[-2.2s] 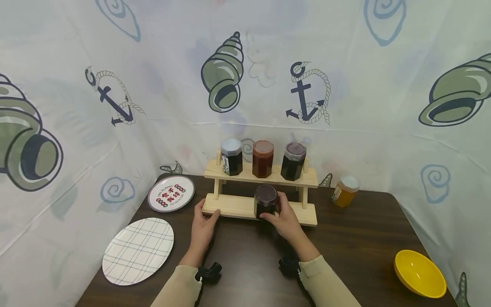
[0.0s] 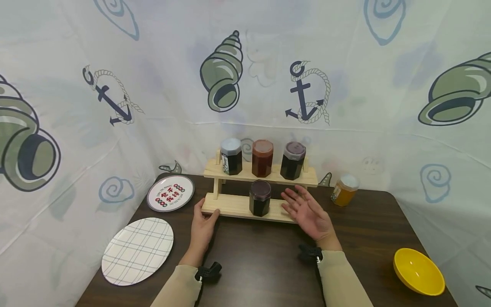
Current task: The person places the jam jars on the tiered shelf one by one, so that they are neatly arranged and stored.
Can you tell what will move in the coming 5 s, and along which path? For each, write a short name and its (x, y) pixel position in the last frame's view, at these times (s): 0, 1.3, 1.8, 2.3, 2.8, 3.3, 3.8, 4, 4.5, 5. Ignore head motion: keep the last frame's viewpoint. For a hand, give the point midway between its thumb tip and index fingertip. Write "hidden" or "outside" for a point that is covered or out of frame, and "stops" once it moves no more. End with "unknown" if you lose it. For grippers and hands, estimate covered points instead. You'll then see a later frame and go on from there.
orange jam jar with white lid: (344, 190) (344, 190) (344, 190) (346, 193) (346, 194) (348, 201) (355, 204) (356, 203) (346, 188) (343, 190)
right hand: (294, 191) (364, 195) (353, 192) (346, 188) (345, 189) (347, 190) (357, 191) (359, 192) (353, 182) (349, 172)

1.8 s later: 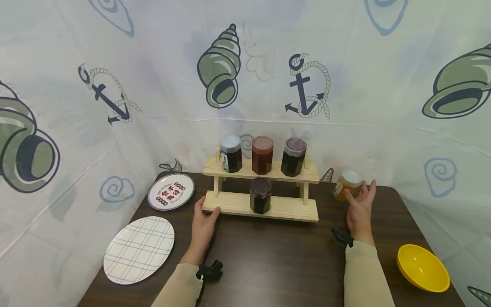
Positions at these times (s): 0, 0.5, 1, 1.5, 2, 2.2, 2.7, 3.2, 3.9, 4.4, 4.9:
orange jam jar with white lid: (347, 186) (347, 186) (348, 187) (351, 193) (357, 196) (358, 196) (348, 180) (345, 182) (308, 198) (296, 200) (293, 199)
right hand: (354, 184) (347, 181) (346, 182) (348, 183) (358, 184) (360, 185) (354, 175) (351, 164) (298, 191) (287, 196) (286, 196)

